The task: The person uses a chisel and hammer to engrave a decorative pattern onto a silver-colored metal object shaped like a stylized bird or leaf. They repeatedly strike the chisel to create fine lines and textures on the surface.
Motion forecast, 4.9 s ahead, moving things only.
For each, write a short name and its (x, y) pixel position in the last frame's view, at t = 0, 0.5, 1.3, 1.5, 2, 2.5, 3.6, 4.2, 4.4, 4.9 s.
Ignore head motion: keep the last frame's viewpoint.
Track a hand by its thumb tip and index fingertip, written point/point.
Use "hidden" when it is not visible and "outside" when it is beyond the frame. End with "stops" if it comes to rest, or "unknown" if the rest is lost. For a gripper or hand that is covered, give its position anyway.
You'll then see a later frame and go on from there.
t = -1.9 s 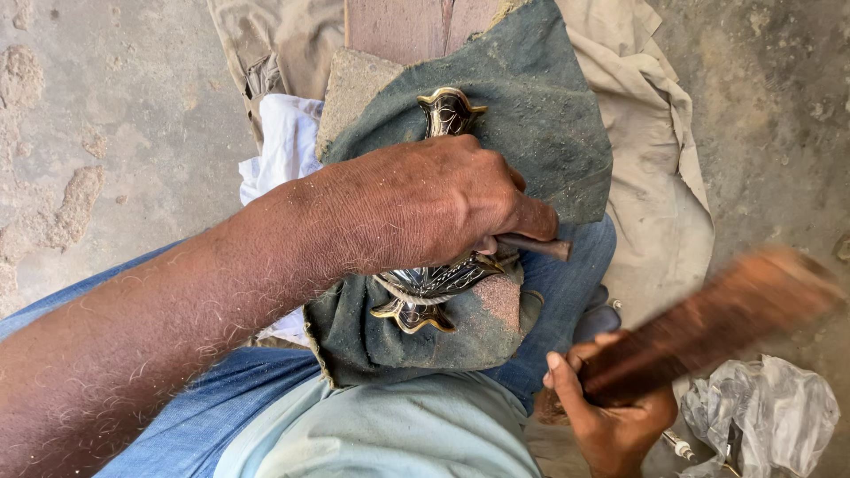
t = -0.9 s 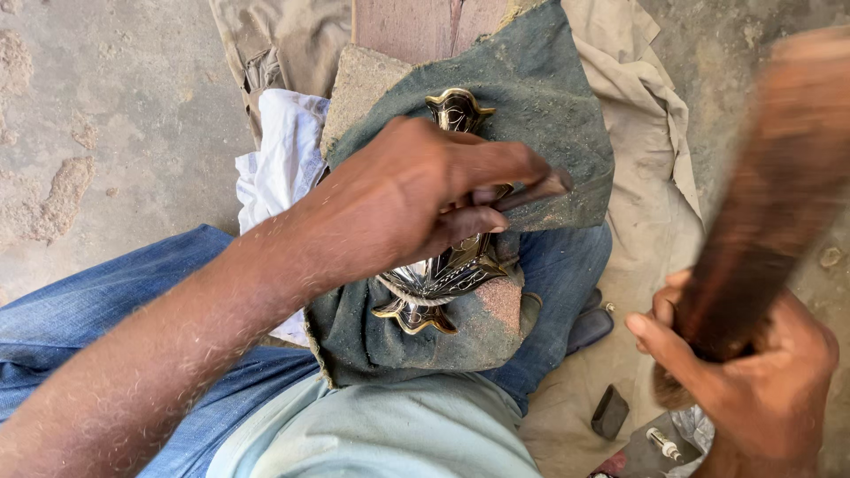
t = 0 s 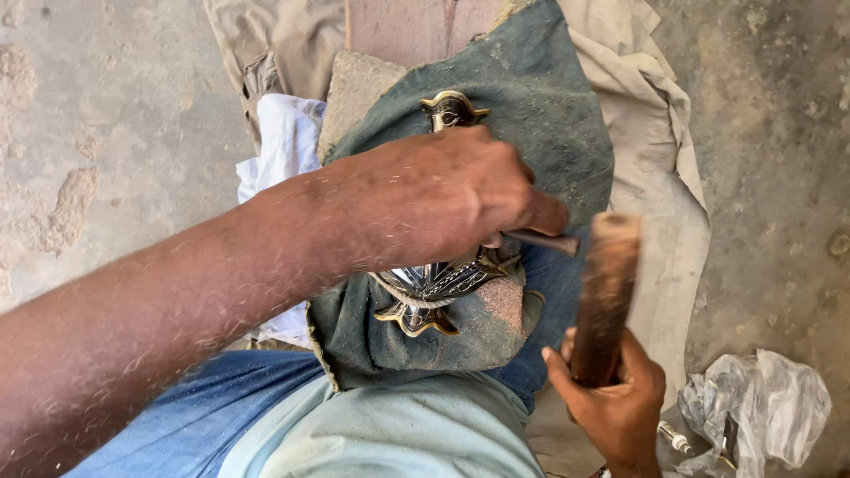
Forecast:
small metal chisel: (538, 240) (524, 193) (426, 154) (443, 158) (513, 168) (531, 225) (465, 133) (499, 149) (493, 147) (497, 142)
wooden mallet stick: (604, 305) (648, 232) (646, 108) (740, 87) (662, 189) (724, 364) (590, 309) stops
left hand: (516, 206)/(570, 220) (495, 227)/(544, 169) (455, 195)/(412, 177) (458, 198)/(443, 148) (491, 208)/(515, 152) (505, 244)/(558, 207) (472, 187)/(479, 137) (488, 205)/(503, 135) (484, 200)/(495, 134) (488, 195)/(504, 126)
right hand: (547, 358)/(572, 343) (620, 322)/(648, 288) (707, 193)/(731, 96) (686, 170)/(688, 82) (676, 272)/(690, 201) (642, 335)/(731, 321) (559, 307)/(572, 306) stops

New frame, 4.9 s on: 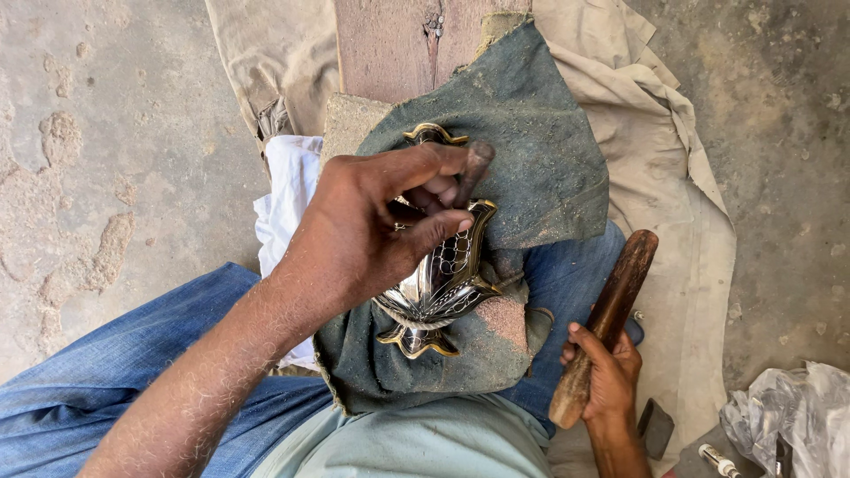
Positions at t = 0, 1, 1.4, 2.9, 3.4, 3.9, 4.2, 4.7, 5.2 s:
small metal chisel: (470, 175) (537, 266) (529, 284) (476, 179) (508, 225) (511, 209) (516, 225) (520, 226) (502, 212)
wooden mallet stick: (604, 327) (621, 339) (597, 340) (759, 157) (721, 248) (728, 288) (679, 290) (715, 278) (626, 260)
left hand: (467, 225)/(475, 160) (511, 246)/(565, 262) (515, 256)/(564, 276) (460, 221)/(470, 167) (475, 248)/(524, 203) (482, 238)/(536, 191) (482, 246)/(546, 205) (484, 210)/(551, 201) (487, 232)/(535, 174)
right hand: (575, 326)/(588, 324) (565, 343)/(581, 360) (555, 351)/(581, 355) (679, 266)/(706, 242) (634, 316)/(655, 299) (638, 343)/(678, 296) (579, 350)/(611, 320) (597, 329)/(619, 330) (607, 339)/(625, 313)

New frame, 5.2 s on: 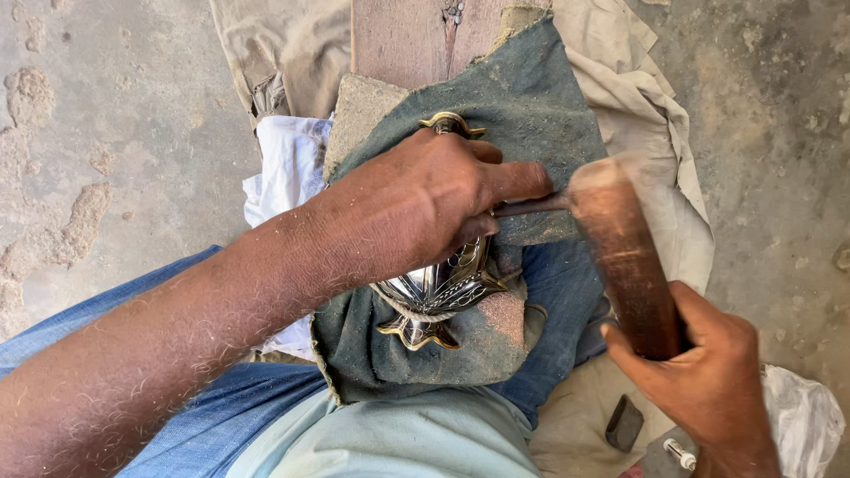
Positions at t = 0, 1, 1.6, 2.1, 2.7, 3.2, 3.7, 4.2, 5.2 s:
small metal chisel: (529, 207) (255, 101) (361, 274) (477, 219) (530, 192) (529, 207) (521, 210) (539, 215) (545, 229)
wooden mallet stick: (628, 263) (596, 335) (585, 326) (640, 310) (660, 155) (631, 159) (748, 174) (723, 248) (662, 223)
engraved silver metal ornament: (436, 274) (436, 274) (437, 231) (428, 178) stops
left hand: (511, 226)/(565, 171) (309, 149)/(287, 123) (390, 309)/(384, 280) (479, 264)/(485, 203) (513, 237)/(535, 175) (517, 245)/(531, 188) (509, 249)/(525, 197) (516, 249)/(547, 199) (519, 253)/(555, 203)
right hand: (605, 339)/(624, 314) (566, 327)/(574, 321) (557, 316)/(565, 310) (593, 357)/(622, 308) (638, 235)/(669, 201) (660, 239)/(671, 192) (676, 245)/(693, 191) (640, 276)/(675, 231) (615, 296)/(636, 270)

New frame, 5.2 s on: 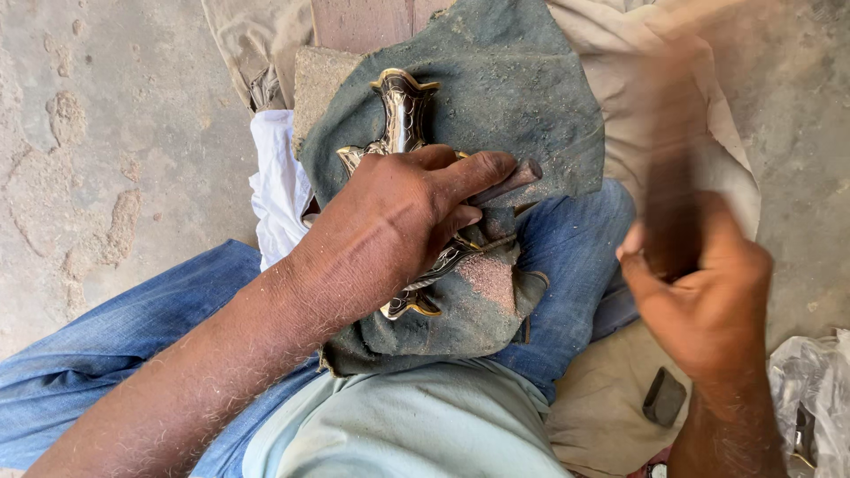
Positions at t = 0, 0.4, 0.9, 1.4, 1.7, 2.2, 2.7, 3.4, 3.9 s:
small metal chisel: (506, 185) (528, 201) (431, 193) (491, 192) (485, 199) (425, 197) (477, 192) (504, 236) (495, 264)
wooden mallet stick: (671, 166) (738, 226) (580, 172) (749, 279) (613, 209) (597, 181) (721, 162) (596, 267) (590, 311)
left hand: (481, 213)/(514, 155) (487, 206)/(551, 175) (440, 219)/(429, 172) (462, 223)/(495, 170) (458, 229)/(491, 176) (430, 225)/(417, 174) (457, 229)/(478, 175) (474, 242)/(521, 218) (473, 252)/(500, 254)
right hand: (623, 256)/(641, 224) (619, 265)/(663, 235) (667, 217)/(681, 165) (667, 269)/(718, 242) (645, 273)/(662, 228) (699, 218)/(703, 177) (628, 272)/(660, 248) (576, 324)/(599, 314) (539, 346)/(559, 337)

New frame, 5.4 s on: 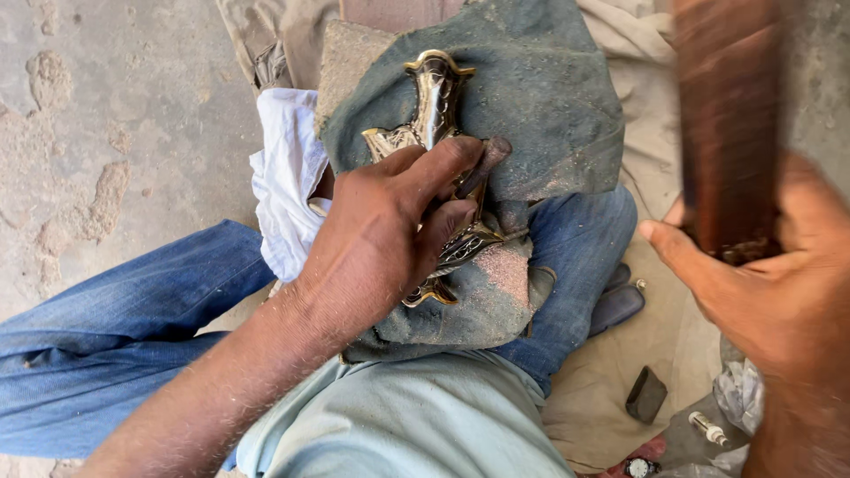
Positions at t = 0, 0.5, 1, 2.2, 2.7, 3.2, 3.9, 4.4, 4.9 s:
small metal chisel: (481, 169) (446, 161) (469, 185) (534, 276) (541, 223) (529, 186) (520, 197) (498, 185) (461, 172)
wooden mallet stick: (730, 126) (651, 118) (609, 148) (664, 361) (667, 327) (681, 225) (644, 219) (757, 189) (580, 103)
left hand: (470, 210)/(483, 149) (453, 207)/(436, 155) (466, 224)/(477, 168) (506, 250)/(553, 263) (492, 233)/(537, 211) (485, 204)/(539, 157) (491, 221)/(535, 170) (478, 219)/(513, 163) (460, 213)/(458, 155)
right hand: (654, 225)/(689, 142) (681, 208)/(697, 133) (636, 258)/(663, 212) (561, 332)/(585, 334) (572, 319)/(597, 317) (606, 286)/(636, 256) (617, 272)/(639, 226) (635, 243)/(669, 204) (658, 189)/(654, 123)

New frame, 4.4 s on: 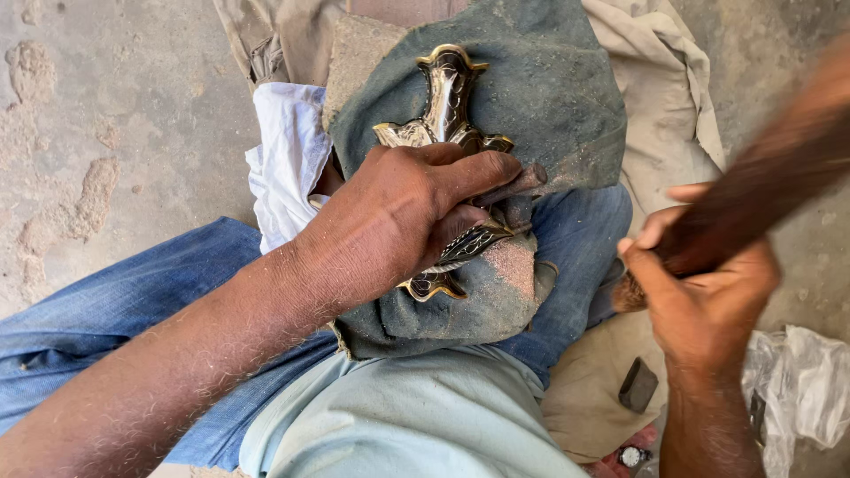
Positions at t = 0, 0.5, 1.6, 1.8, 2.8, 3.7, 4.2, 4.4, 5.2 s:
small metal chisel: (511, 186) (475, 173) (498, 165) (531, 192) (563, 291) (560, 250) (555, 256) (550, 239) (515, 173)
wooden mallet stick: (744, 193) (587, 108) (777, 227) (736, 248) (620, 358) (668, 361) (703, 384) (700, 377) (655, 183)
left hand: (491, 220)/(527, 166) (472, 213)/(473, 156) (486, 205)/(508, 138) (510, 217)/(551, 168) (525, 252)/(539, 264) (530, 223)/(577, 239) (529, 222)/(574, 243) (518, 205)/(576, 219) (491, 209)/(526, 146)
right hand: (630, 242)/(663, 205) (659, 192)/(658, 129) (691, 263)/(744, 191) (616, 314)/(650, 259) (565, 334)/(580, 336) (554, 342)/(573, 341) (566, 340)/(589, 341) (583, 330)/(600, 335) (668, 260)/(696, 182)

